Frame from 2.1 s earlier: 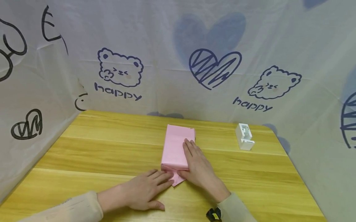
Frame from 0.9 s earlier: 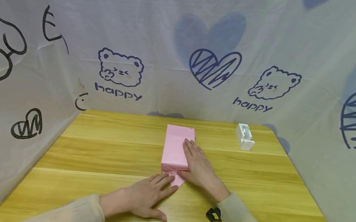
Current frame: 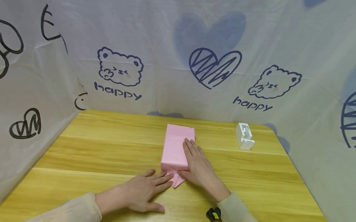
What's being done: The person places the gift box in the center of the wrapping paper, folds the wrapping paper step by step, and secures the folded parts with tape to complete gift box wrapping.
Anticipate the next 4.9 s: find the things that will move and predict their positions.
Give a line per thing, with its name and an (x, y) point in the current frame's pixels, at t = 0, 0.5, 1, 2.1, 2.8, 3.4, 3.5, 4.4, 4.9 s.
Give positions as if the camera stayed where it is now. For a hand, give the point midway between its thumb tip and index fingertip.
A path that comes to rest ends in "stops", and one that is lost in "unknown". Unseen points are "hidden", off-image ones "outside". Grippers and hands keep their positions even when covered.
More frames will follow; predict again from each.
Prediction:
left hand: (168, 190) (170, 192) (173, 194) (174, 194) (174, 197) (175, 197) (175, 195) (171, 173) (173, 171)

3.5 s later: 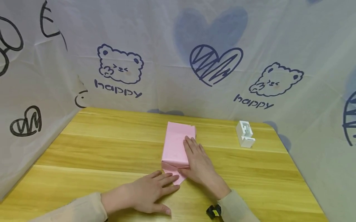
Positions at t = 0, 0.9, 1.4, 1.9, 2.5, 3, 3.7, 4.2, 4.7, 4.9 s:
left hand: (175, 193) (171, 171) (173, 169) (174, 167) (177, 162) (179, 152) stops
right hand: (180, 152) (181, 152) (181, 152) (183, 152) (180, 152) (180, 151) (180, 152) (180, 153) (223, 133) (242, 130)

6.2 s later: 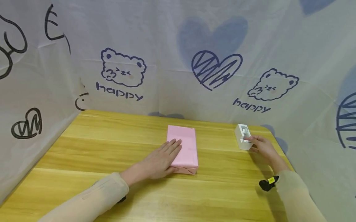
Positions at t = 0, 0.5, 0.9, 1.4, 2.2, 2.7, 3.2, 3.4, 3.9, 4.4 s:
piece of clear tape: hidden (248, 138) (249, 141) (247, 144) (247, 146) (247, 146) (242, 149) (231, 151) (196, 164) (187, 167)
right hand: (242, 137) (246, 137) (245, 141) (243, 142) (241, 147) (241, 147) (235, 151) (225, 153) (198, 161) (186, 157)

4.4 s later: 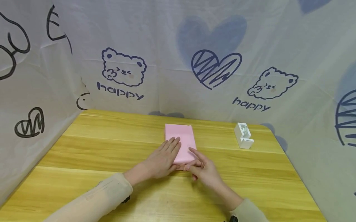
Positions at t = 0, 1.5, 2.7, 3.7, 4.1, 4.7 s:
right hand: (186, 155) (186, 156) (189, 155) (182, 160) (182, 158) (196, 133)

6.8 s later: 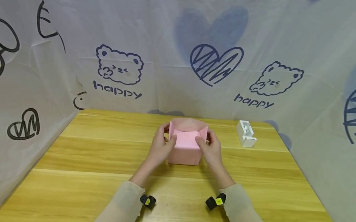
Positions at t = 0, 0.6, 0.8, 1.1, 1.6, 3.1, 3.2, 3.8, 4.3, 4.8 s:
left hand: (173, 128) (173, 127) (176, 126) (186, 139) (187, 147) unknown
right hand: (197, 131) (197, 132) (197, 132) (197, 132) (198, 129) (190, 144) (190, 143) (203, 137) (201, 141) (200, 139)

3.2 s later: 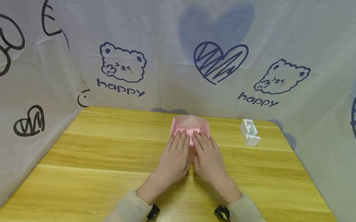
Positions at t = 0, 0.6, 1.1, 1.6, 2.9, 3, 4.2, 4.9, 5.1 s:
left hand: (187, 145) (186, 144) (186, 144) (186, 144) (186, 144) (186, 144) (186, 144) (185, 135) (176, 128)
right hand: (193, 142) (206, 136) (204, 140) (203, 138) (205, 127) (205, 127) (204, 137) (203, 141) (202, 140)

